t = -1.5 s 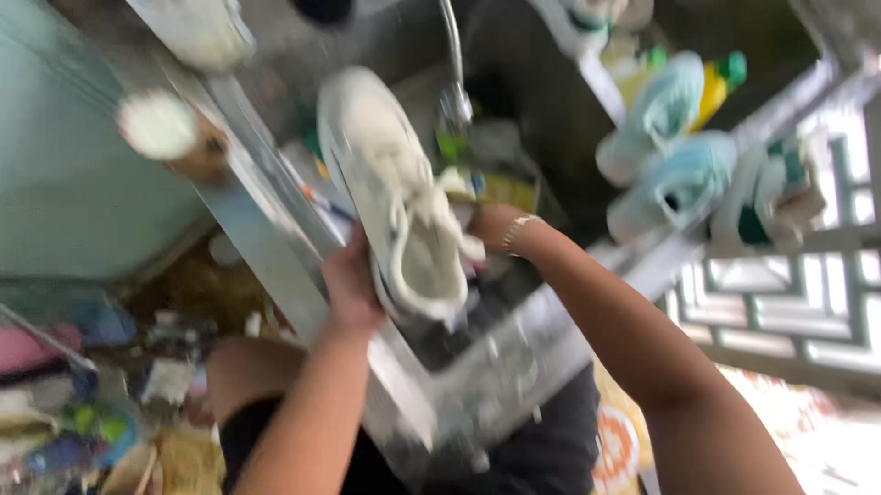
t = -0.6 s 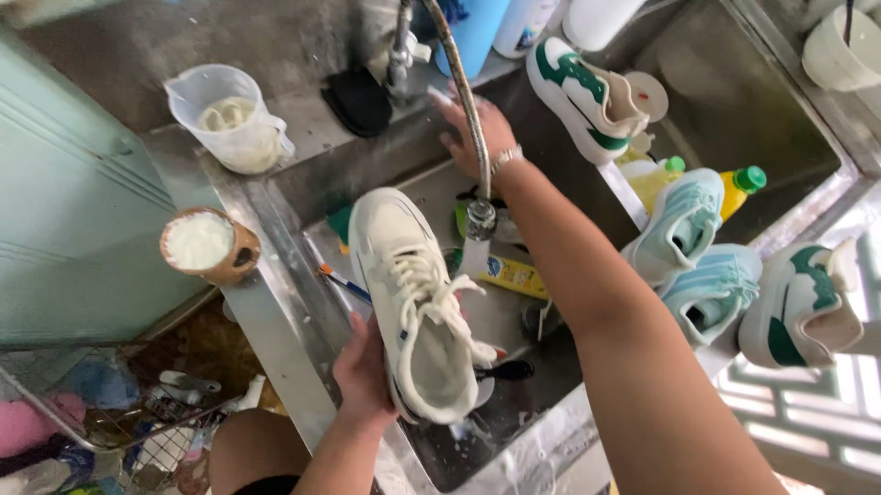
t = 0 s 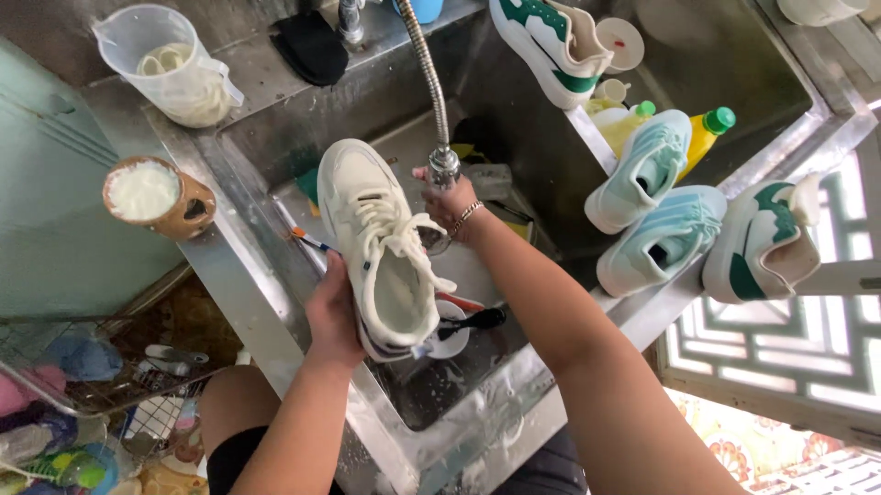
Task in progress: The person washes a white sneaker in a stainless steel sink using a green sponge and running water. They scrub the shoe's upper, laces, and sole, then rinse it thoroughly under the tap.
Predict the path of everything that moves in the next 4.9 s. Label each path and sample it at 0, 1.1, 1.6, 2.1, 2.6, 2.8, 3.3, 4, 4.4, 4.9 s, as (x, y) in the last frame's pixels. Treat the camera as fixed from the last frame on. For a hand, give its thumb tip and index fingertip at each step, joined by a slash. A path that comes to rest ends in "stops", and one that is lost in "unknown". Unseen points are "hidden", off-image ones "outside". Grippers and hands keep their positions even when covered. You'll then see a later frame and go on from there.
white sneaker with blue sole: (377, 247) (426, 269) (438, 263) (435, 255) (433, 261) (433, 254) (437, 257) (432, 248) (430, 255) (435, 255)
left hand: (329, 251)/(386, 230) (418, 234)/(410, 243) (462, 207)/(423, 216) (428, 201)/(424, 194) (426, 202)/(421, 187) (426, 196)/(435, 177) (457, 196)/(436, 188) (441, 189)/(440, 165) (450, 186)/(448, 173) (455, 188)/(444, 171)
right hand: (423, 184)/(418, 175) (430, 236)/(428, 243) (441, 230)/(444, 229) (438, 227)/(449, 218) (433, 228)/(438, 224) (438, 219)/(442, 222) (437, 223)/(437, 227) (435, 219)/(442, 222) (429, 235)/(434, 223) (446, 233)/(449, 230)

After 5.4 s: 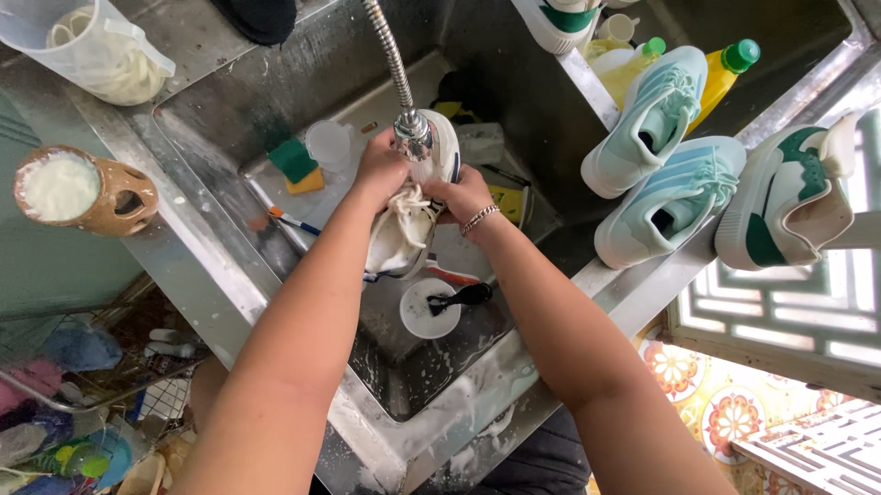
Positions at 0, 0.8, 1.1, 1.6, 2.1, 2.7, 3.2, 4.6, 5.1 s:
white sneaker with blue sole: (413, 203) (415, 192) (416, 185) (428, 176) (432, 167) (445, 148) (440, 141) (439, 153) (448, 167)
left hand: (421, 149)/(421, 136) (423, 141)/(428, 116) (396, 132)/(397, 110) (410, 165)/(414, 153) (414, 156)/(410, 157) (389, 127)/(387, 118) (403, 195)/(397, 194) (425, 147)/(428, 145) (450, 152)/(443, 161)
right hand: (425, 183)/(430, 176) (430, 175)/(434, 167) (432, 170)/(437, 158) (439, 155)/(446, 153) (441, 153)/(450, 148) (450, 141)/(460, 134) (440, 140)/(450, 137) (441, 141)/(461, 130) (464, 140)/(452, 151)

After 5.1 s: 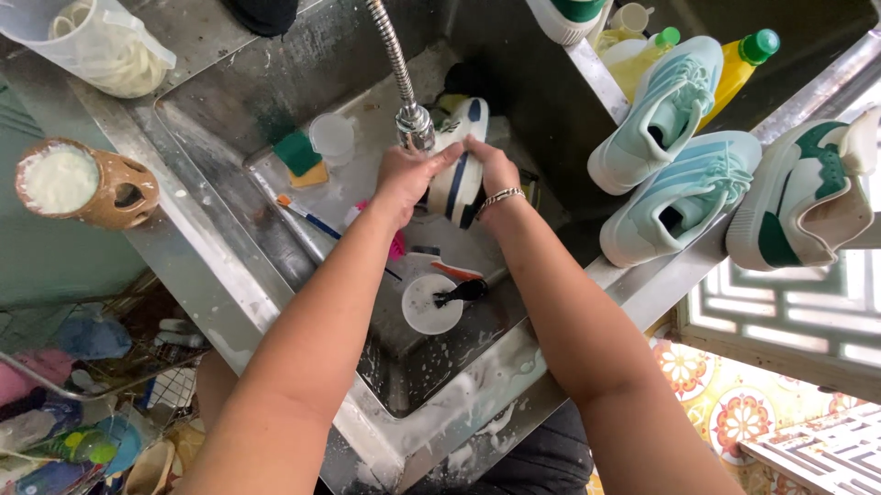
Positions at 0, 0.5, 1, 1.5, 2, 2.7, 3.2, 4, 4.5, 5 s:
white sneaker with blue sole: (453, 162) (447, 175) (451, 170) (456, 164) (446, 167) (411, 193) (411, 195) (440, 157) (414, 166) (428, 190)
left hand: (455, 147)/(448, 156) (449, 143)/(445, 153) (459, 154)/(446, 160) (449, 140)/(442, 154) (448, 139)/(437, 160) (385, 157)/(413, 166) (384, 209)/(410, 201) (401, 159)/(425, 161) (432, 186)/(413, 184) (389, 150)/(375, 156)
right hand: (470, 135)/(458, 146) (462, 146)/(443, 159) (469, 143)/(446, 153) (473, 141)/(454, 149) (464, 149)/(446, 158) (442, 149)/(431, 167) (405, 185)/(415, 160) (440, 145)/(457, 129) (435, 147)/(410, 166) (433, 165)/(422, 178)

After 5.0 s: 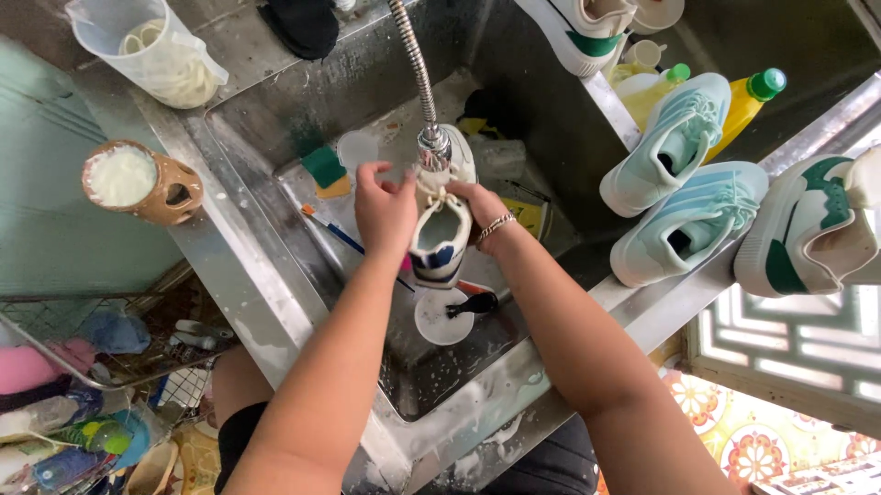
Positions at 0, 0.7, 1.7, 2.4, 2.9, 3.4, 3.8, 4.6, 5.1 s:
white sneaker with blue sole: (442, 209) (431, 234) (432, 242) (438, 239) (436, 233) (435, 230) (436, 225) (437, 218) (439, 216)
left hand: (407, 170)/(394, 175) (426, 188)/(419, 184) (438, 193)/(418, 181) (435, 184)/(411, 174) (434, 171)/(418, 172) (441, 176)/(425, 167) (445, 171)/(427, 159) (437, 179)/(427, 164) (439, 178)/(431, 165)
right hand: (448, 185)/(437, 197) (421, 219)/(423, 235) (432, 235)/(428, 236) (432, 231)/(432, 231) (430, 226)/(429, 221) (431, 219)/(432, 216) (433, 217)/(433, 211) (434, 209)/(438, 204) (436, 209)/(438, 197)

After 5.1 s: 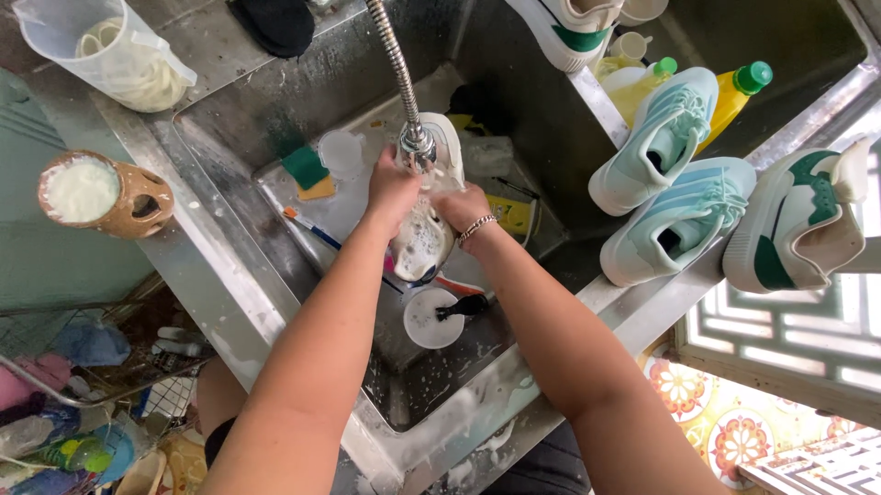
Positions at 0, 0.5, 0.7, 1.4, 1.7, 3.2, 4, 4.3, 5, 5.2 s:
white sneaker with blue sole: (428, 202) (434, 190) (434, 190) (443, 152) (443, 146) (533, 99) (514, 209) (537, 157) (475, 215) (472, 229)
flexible chrome faucet with spray head: (416, 143) (416, 143) (416, 143) (416, 143) (416, 143) (416, 143) (421, 143) (442, 141) (469, 113) (469, 112)
left hand: (428, 163)/(419, 150) (424, 160)/(427, 185) (424, 162)/(425, 188) (387, 166)/(382, 162) (400, 180)/(384, 184) (434, 185)/(451, 170) (420, 153)/(429, 145) (431, 161)/(449, 141) (457, 146)/(468, 117) (457, 146)/(471, 128)
right hand: (425, 195)/(427, 184) (431, 180)/(431, 172) (433, 182)/(436, 175) (439, 152)/(449, 143) (439, 141)/(453, 135) (522, 99)/(555, 93) (546, 217)/(554, 186) (524, 169)/(566, 160) (472, 202)/(472, 195) (468, 213)/(469, 211)

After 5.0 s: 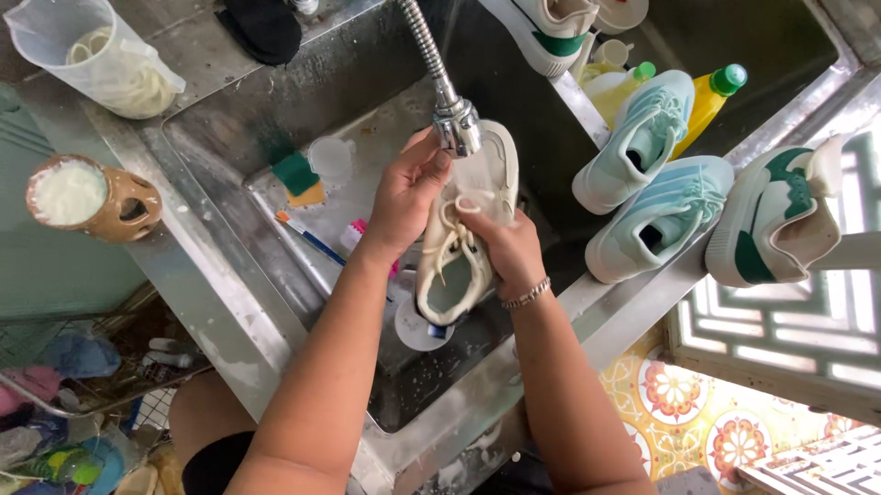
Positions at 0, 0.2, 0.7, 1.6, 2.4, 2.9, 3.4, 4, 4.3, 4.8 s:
white sneaker with blue sole: (467, 224) (464, 238) (465, 243) (462, 245) (463, 237) (467, 228) (474, 211) (488, 181) (494, 172) (503, 159)
right hand: (463, 212)/(464, 204) (460, 223)/(461, 221) (461, 229)/(465, 223) (455, 238)/(466, 227) (457, 229)/(469, 216) (458, 223)/(468, 209) (471, 208)/(482, 195) (489, 187)/(496, 175) (494, 166)/(502, 162) (499, 155)/(510, 149)

